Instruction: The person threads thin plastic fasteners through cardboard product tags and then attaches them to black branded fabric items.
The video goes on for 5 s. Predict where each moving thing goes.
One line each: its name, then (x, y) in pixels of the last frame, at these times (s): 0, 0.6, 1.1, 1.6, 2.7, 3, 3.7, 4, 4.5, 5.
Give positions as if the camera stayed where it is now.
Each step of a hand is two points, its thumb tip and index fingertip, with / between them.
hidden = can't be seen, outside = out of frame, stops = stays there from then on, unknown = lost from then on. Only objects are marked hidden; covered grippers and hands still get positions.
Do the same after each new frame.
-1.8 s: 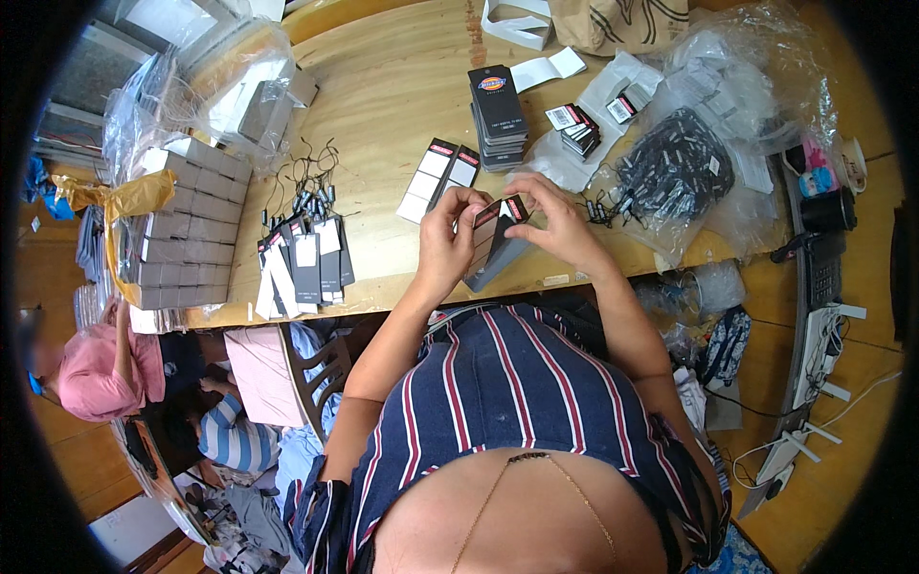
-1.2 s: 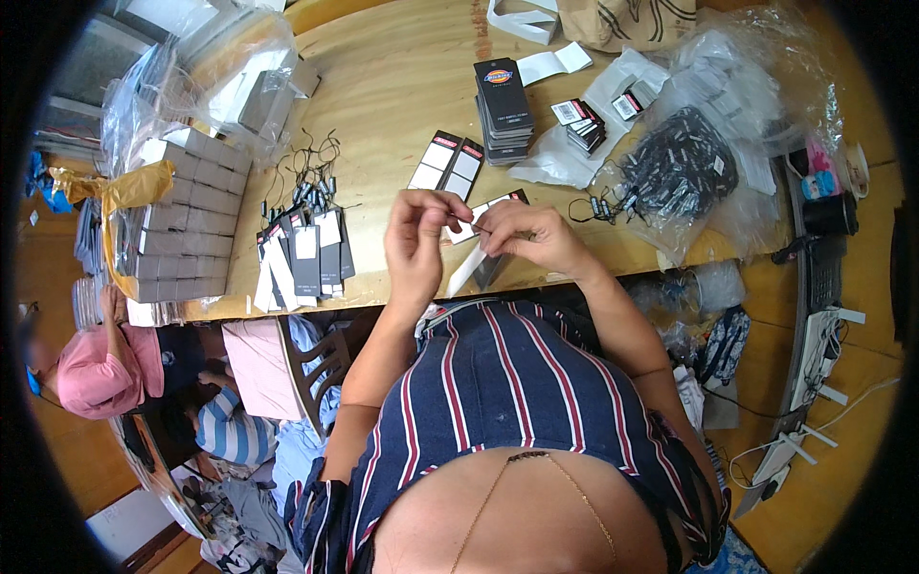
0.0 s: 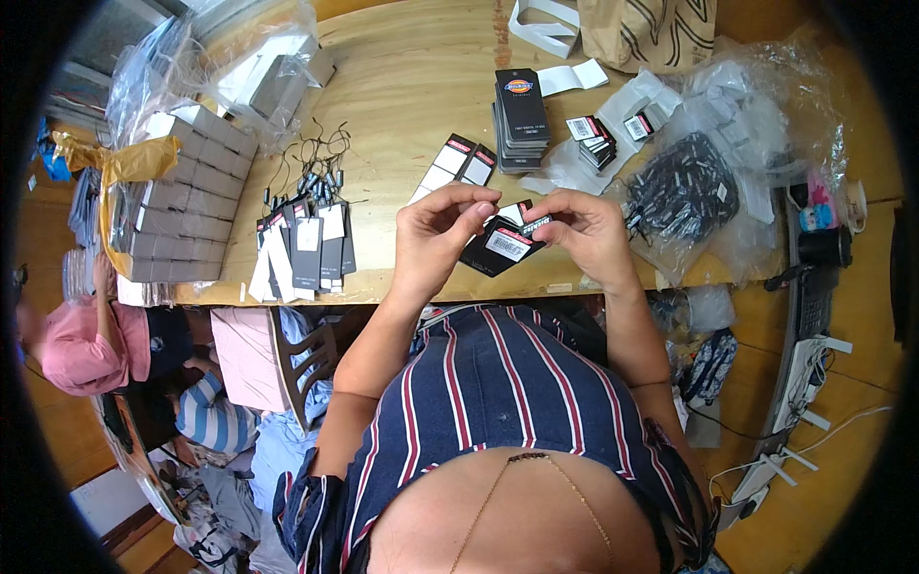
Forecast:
black and white tag bundle with cord: (501, 247) (525, 239) (527, 247) (496, 245) (357, 240) (359, 230) stops
black branded tag: (521, 100) (521, 100) (521, 100) (521, 100) (521, 100) (521, 100) (507, 99) (518, 89) (531, 252) (512, 275)
small barcode tag: (583, 128) (583, 128) (583, 128) (583, 128) (583, 128) (583, 128) (583, 128) (585, 136) (552, 237) (525, 257)
left hand: (489, 207)/(493, 196) (515, 228)/(506, 195) (519, 232)/(508, 206) (527, 234)/(495, 199) (347, 198)/(340, 178) (526, 168)/(527, 160) (503, 102)/(489, 59) (506, 68)/(494, 49) (529, 230)/(522, 214) (510, 248)/(516, 243)
right hand: (532, 231)/(528, 216) (544, 198)/(542, 206) (536, 204)/(543, 213) (530, 216)/(533, 225) (587, 89)/(582, 78) (638, 210)/(636, 204) (577, 132)/(591, 122) (582, 123)/(593, 118) (558, 219)/(559, 213) (604, 220)/(612, 217)

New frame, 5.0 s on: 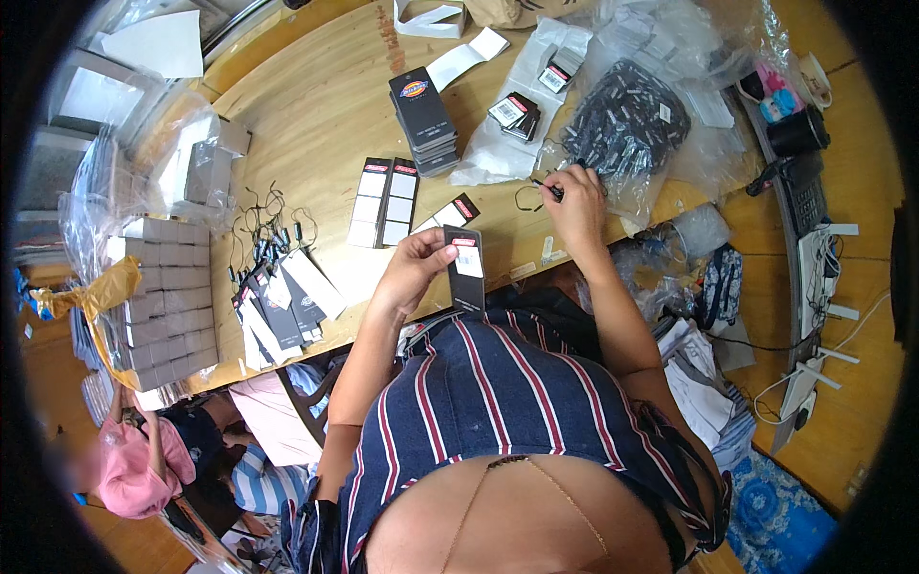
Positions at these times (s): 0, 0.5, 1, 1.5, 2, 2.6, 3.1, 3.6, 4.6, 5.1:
black branded tag: (467, 276) (466, 232) (451, 262) (441, 261) (433, 261) (428, 258) (442, 250) (440, 253) (504, 258) (494, 238)
small barcode tag: (467, 257) (450, 207) (432, 239) (439, 235) (436, 231) (441, 240) (446, 232) (464, 237) (513, 244) (500, 235)
white-paneled tag with red header: (451, 215) (451, 215) (451, 215) (451, 215) (451, 215) (451, 215) (451, 215) (451, 215) (468, 219) (488, 234)
black cord fastener: (551, 191) (510, 210) (540, 192) (514, 204) (485, 217) (477, 227) (481, 223) (485, 219) hidden hidden
left hand: (456, 250)/(461, 242) (434, 205)/(445, 192) (417, 234)/(430, 224) (430, 233)/(421, 234) (430, 230)/(422, 234) (442, 237)/(430, 230) (445, 246)/(439, 231) (435, 232)/(438, 212) (465, 222)/(457, 206) (484, 238)/(492, 215)
right hand: (548, 186)/(554, 179) (537, 219)/(533, 211) (577, 180)/(572, 175) (539, 165)/(537, 167) (469, 220)/(473, 206) (462, 228)/(467, 219) (465, 229)/(475, 223) (479, 231)/(487, 223) (521, 237)/(529, 227) (510, 232)/(524, 224)

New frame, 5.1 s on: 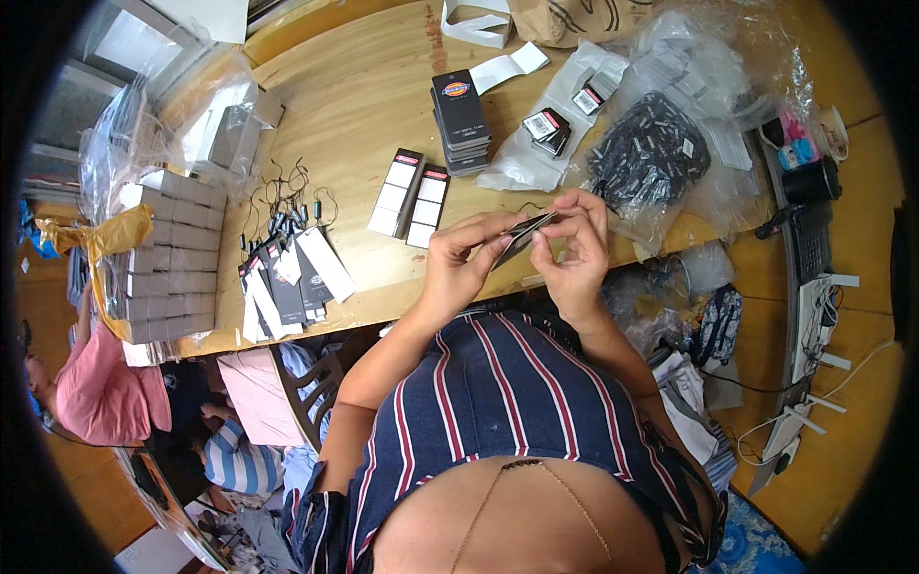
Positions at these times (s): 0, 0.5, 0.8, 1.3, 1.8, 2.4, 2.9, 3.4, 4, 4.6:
black branded tag: (517, 241) (515, 244) (465, 263) (427, 292) (443, 307) (432, 238) (460, 251) (429, 264) (385, 278) (347, 296)
small barcode tag: (527, 237) (523, 235) (499, 248) (459, 270) (421, 291) hidden hidden hidden hidden (341, 284)
white-paneled tag with red header: (511, 237) (506, 245) (444, 272) (391, 306) (396, 328) (398, 242) (442, 265) (388, 273) (332, 283) hidden
black cord fastener: hidden hidden hidden (404, 258) (403, 286) (437, 239) (484, 228) (451, 237) (396, 277) (326, 246)
left hand: (507, 240)/(517, 219) (491, 257)/(510, 241) (456, 258)/(461, 246) (341, 223)/(354, 224) (324, 225)/(334, 220) (349, 240)/(360, 228) (447, 236)/(448, 224) (435, 247)/(429, 228) (396, 281)/(361, 243) (325, 237)/(329, 235)
right hand: (532, 238)/(547, 232) (517, 248)/(530, 242) (471, 267)/(483, 259) (436, 271)/(424, 255) (432, 291)/(424, 276) (458, 245)/(461, 229) (495, 223)/(487, 216) (462, 231)/(454, 224) (407, 264)/(399, 262) (408, 246)/(405, 219)

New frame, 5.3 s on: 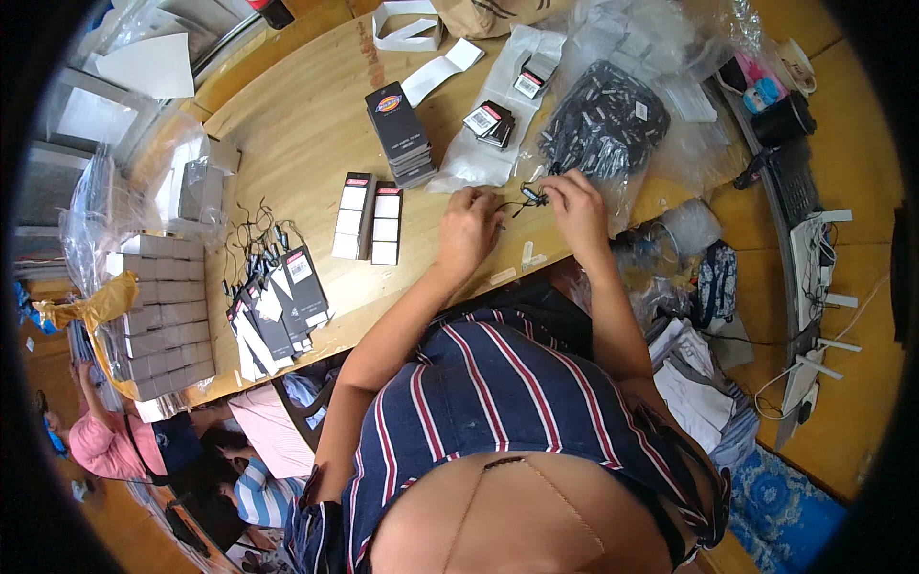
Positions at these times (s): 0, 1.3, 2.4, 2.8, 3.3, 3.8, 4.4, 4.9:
small barcode tag: (482, 119) (482, 119) (478, 124) (470, 116) (502, 155) (484, 177) (478, 186) (473, 186)
black cord fastener: (528, 197) (527, 205) (557, 182) (559, 182) (534, 194) (504, 188) (500, 181) (497, 175)
left hand: (492, 215)/(490, 204) (365, 271)/(365, 261) (479, 124)/(462, 114) (479, 111)/(465, 114) (494, 145)/(489, 143) (480, 188)/(476, 171) (468, 196)/(471, 185) (433, 140)/(419, 126)
right hand: (552, 190)/(549, 182) (538, 206)/(537, 200) (562, 174)/(561, 167) (581, 185)/(570, 180) (544, 204)/(547, 197) (493, 186)/(497, 186) (482, 190)/(485, 188) (486, 190)/(494, 182)

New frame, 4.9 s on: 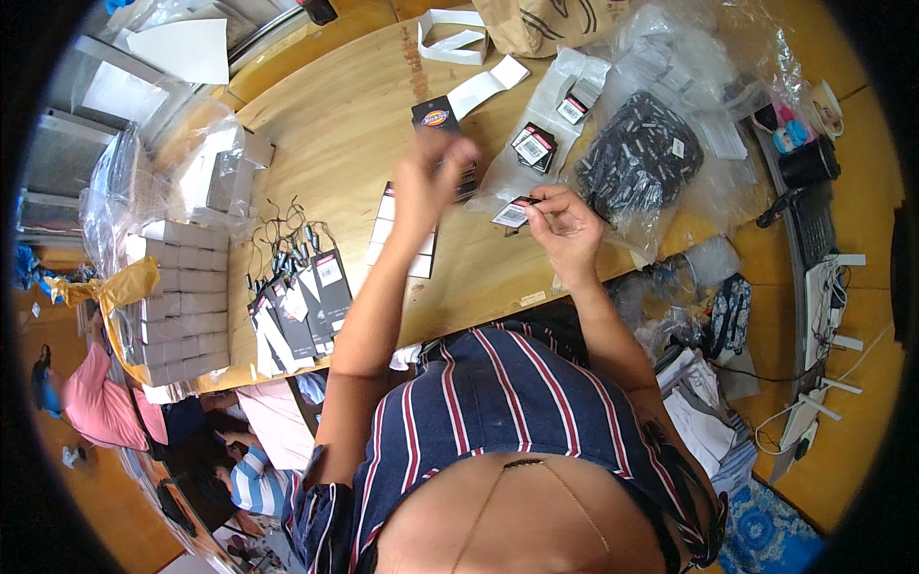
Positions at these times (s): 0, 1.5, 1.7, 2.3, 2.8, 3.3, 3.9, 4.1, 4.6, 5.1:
black branded tag: (437, 123) (493, 229) (492, 227) (498, 289) (479, 287) (464, 261) (460, 263) (454, 266) (451, 278) (460, 277)
small barcode tag: (514, 212) (508, 217) (510, 226) (507, 262) (486, 269) (474, 251) (467, 260) (464, 263) (457, 271) hidden
white-paneled tag with red header: (383, 222) (383, 222) (383, 222) (388, 220) (374, 216) (446, 271) (456, 268) (453, 269) (441, 275) (457, 283)
black cord fastener: (537, 202) (540, 254) (538, 248) hidden hidden (465, 285) hidden hidden hidden hidden
left hand: (477, 162)/(463, 146) (475, 245)/(490, 215) (472, 263)/(497, 233) (385, 202)/(369, 196) (374, 201)/(368, 196) (439, 273)/(446, 256) (435, 291)/(443, 275) (436, 298)/(447, 281) (435, 292)/(430, 274) (442, 298)/(443, 283)
right hand: (525, 216)/(534, 209) (517, 232)/(527, 224) (512, 242)/(522, 236) (515, 266)/(520, 262) (493, 269)/(502, 260) (476, 267)/(484, 257) (467, 273)/(472, 266) (466, 276)/(473, 270) (461, 276)/(469, 270) (469, 279)/(478, 271)

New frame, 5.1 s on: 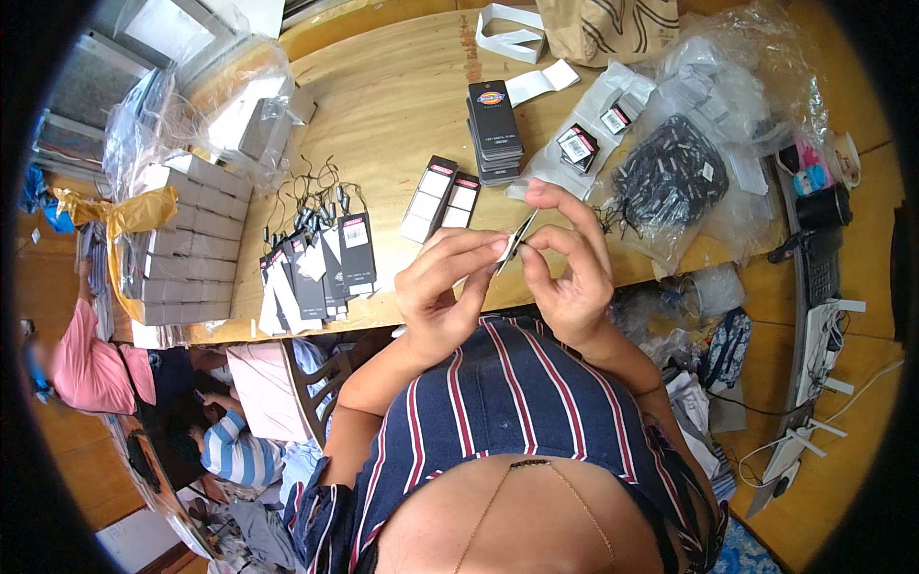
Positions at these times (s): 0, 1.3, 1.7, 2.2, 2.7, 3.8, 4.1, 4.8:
black branded tag: (515, 241) (496, 275) (508, 276) (504, 312) (439, 271) (464, 288) (469, 293) hidden
small barcode tag: hidden hidden (503, 263) (499, 293) hidden hidden hidden hidden
white-paneled tag with red header: (507, 250) (478, 291) (482, 249) (442, 264) (410, 302) (396, 297) (431, 293) (495, 263)
black cord fastener: hidden hidden hidden (500, 286) (495, 260) (486, 254) (508, 248) (544, 232)
left hand: (489, 263)/(499, 244) (509, 259)/(507, 243) (468, 215)/(465, 218) (371, 232)/(371, 231) (418, 261)/(423, 250) (462, 265)/(436, 231) (483, 258)/(458, 225) (523, 243)/(505, 217)
right hand: (521, 247)/(535, 238) (515, 263)/(524, 245) (507, 257)/(510, 221) (510, 271)/(495, 262) (504, 253)/(485, 245) (504, 253)/(488, 240) (527, 247)/(512, 233) (563, 230)/(546, 222)

